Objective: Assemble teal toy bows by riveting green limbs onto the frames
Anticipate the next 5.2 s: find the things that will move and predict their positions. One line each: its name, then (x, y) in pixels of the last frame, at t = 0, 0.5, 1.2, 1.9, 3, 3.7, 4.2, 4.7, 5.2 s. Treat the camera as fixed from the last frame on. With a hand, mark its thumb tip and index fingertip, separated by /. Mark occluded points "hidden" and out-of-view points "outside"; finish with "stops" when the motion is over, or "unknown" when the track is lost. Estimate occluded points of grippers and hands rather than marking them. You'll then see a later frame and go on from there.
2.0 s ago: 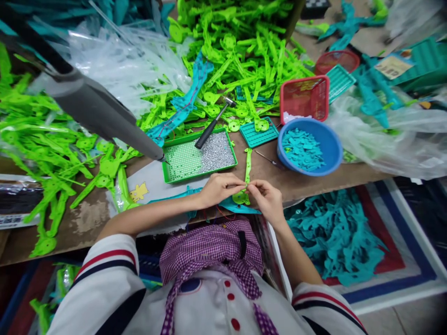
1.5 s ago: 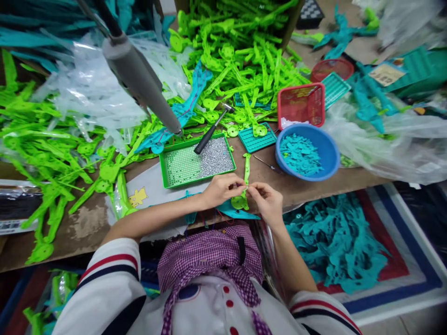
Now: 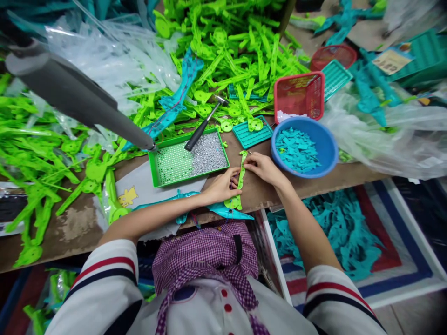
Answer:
right hand: (243, 165)/(243, 166) (243, 166)/(242, 166) (242, 168)/(242, 168) (242, 167)/(242, 167) (243, 169)/(241, 168) (242, 178)/(239, 173) (240, 182)/(237, 178) (242, 177)/(241, 174) (244, 177)/(242, 176)

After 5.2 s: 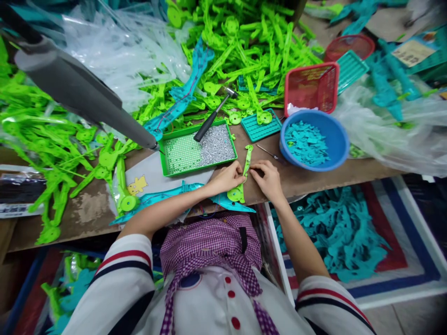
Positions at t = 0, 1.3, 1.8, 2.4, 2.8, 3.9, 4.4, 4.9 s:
teal toy bow frame: (184, 188) (184, 188) (184, 188) (184, 188) (184, 188) (184, 188) (182, 196) (179, 195)
left hand: (244, 179)/(243, 175) (244, 178)/(248, 171) (244, 178)/(248, 173) (237, 184)/(239, 186) (225, 196)/(237, 190) (232, 192)/(238, 187) (219, 205)/(227, 201) (215, 200)/(222, 198)
right hand: (251, 170)/(249, 169) (253, 173)/(246, 165) (248, 177)/(242, 167) (244, 176)/(240, 171) (244, 177)/(239, 172) (241, 179)/(239, 173) stops

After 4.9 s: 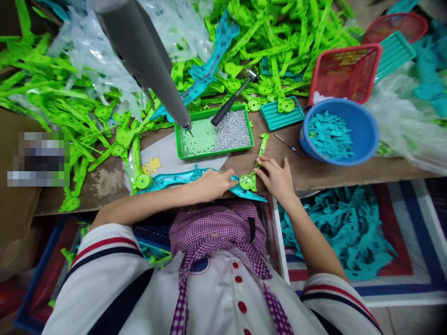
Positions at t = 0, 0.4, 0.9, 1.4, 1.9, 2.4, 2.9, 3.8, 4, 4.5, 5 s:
teal toy bow frame: (196, 175) (195, 175) (195, 175) (195, 174) (194, 174) (194, 179) (196, 186) (188, 178) (196, 177) stops
left hand: (227, 185)/(234, 185) (225, 185)/(236, 182) (224, 185)/(234, 181) (226, 180)/(229, 181) (222, 184)/(234, 185) (221, 178)/(233, 184) (221, 174)/(227, 180) (214, 177)/(222, 170) (223, 186)/(231, 180) (257, 167)/(257, 165) (257, 169)/(254, 166)
right hand: (255, 168)/(254, 162) (255, 172)/(253, 162) (253, 171)/(253, 161) (253, 171)/(254, 161) (245, 182)/(238, 180) (245, 189)/(236, 185) (243, 191)/(234, 184) (277, 144)/(269, 133) (266, 164)/(266, 164) (259, 169)/(258, 169) (257, 169)/(259, 166)

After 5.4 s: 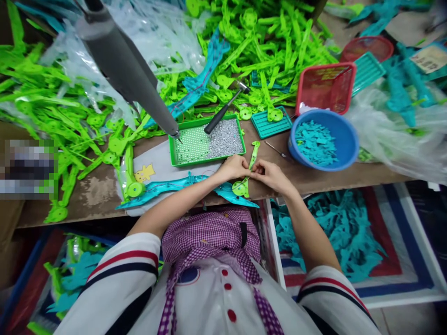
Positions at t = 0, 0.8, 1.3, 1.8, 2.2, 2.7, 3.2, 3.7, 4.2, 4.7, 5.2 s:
teal toy bow frame: (190, 181) (190, 181) (191, 189) (188, 186) (189, 188) (189, 189) (176, 186) (186, 182) stops
clear plastic blade insert: hidden hidden hidden hidden hidden hidden (249, 90) (282, 146) (260, 166) (255, 168) (256, 168)
left hand: (251, 175)/(247, 173) (189, 223)/(195, 217) (191, 174)/(194, 172) (171, 186)/(166, 188) (172, 188)/(168, 191) (172, 188)/(168, 192) (177, 182)/(173, 181) (238, 183)/(241, 173) (241, 192)/(247, 178) (240, 191)/(247, 182) (250, 189)/(249, 174)
right hand: (249, 174)/(253, 173) (251, 169)/(251, 173) (197, 209)/(206, 208) (243, 141)/(246, 143) (252, 102)/(251, 103) (217, 86)/(220, 86) (280, 74)/(287, 71) (267, 160)/(271, 156) (257, 171)/(260, 170) (250, 172)/(256, 168) (253, 173)/(262, 161)

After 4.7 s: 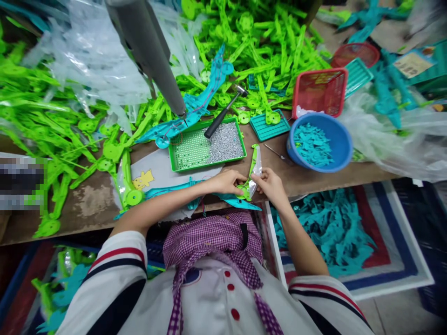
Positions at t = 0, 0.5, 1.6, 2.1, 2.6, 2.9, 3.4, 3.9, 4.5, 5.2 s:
green bow limb cover: (265, 100) (265, 100) (265, 100) (265, 100) (265, 100) (265, 102) (279, 120) (258, 166) (254, 174) (252, 173)
left hand: (243, 194)/(248, 185) (252, 192)/(250, 177) (252, 194)/(249, 183) (252, 194)/(252, 178) (252, 194)/(252, 177) (252, 194)/(252, 174) (253, 193)/(253, 174) (255, 204)/(259, 178) (261, 205)/(257, 180) (219, 207)/(225, 193)
right hand: (251, 175)/(257, 171) (254, 176)/(262, 164) (256, 165)/(253, 150) (260, 151)/(258, 140) (276, 97)/(272, 96) (267, 81)/(273, 97) (273, 105)/(277, 114) (258, 178)/(251, 176) (256, 164)/(255, 154) (256, 161)/(251, 153)

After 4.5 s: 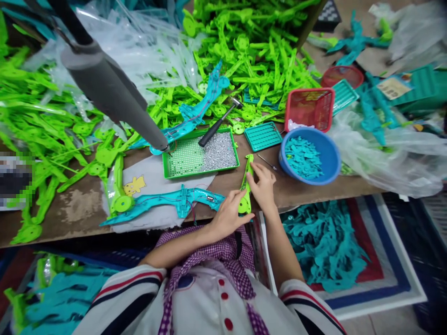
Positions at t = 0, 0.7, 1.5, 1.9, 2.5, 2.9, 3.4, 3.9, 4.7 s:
grey electric screwdriver: (113, 93) (113, 93) (113, 93) (113, 93) (113, 93) (113, 93) (113, 93) (164, 84) (231, 120)
green bow limb half: (244, 181) (243, 183) (243, 184) (243, 183) (243, 184) (241, 185) (241, 181) (245, 163) (243, 167)
green bow limb cover: (247, 184) (244, 183) (244, 184) (244, 183) (242, 184) (240, 185) (240, 181) (242, 163) (240, 166)
left hand: (252, 215)/(249, 190) (209, 216)/(216, 203) (243, 199)/(244, 187) (238, 200)/(239, 194) (237, 198)/(238, 195) (237, 198)/(236, 195) (238, 199)/(238, 192) (240, 197)/(241, 188) (237, 198)/(237, 188)
right hand: (249, 174)/(248, 164) (249, 171)/(244, 163) (249, 168)/(248, 158) (249, 168)/(248, 157) (245, 160)/(247, 151) (239, 199)/(254, 212) (237, 206)/(251, 221) (95, 116)/(123, 99) (195, 130)/(187, 126)

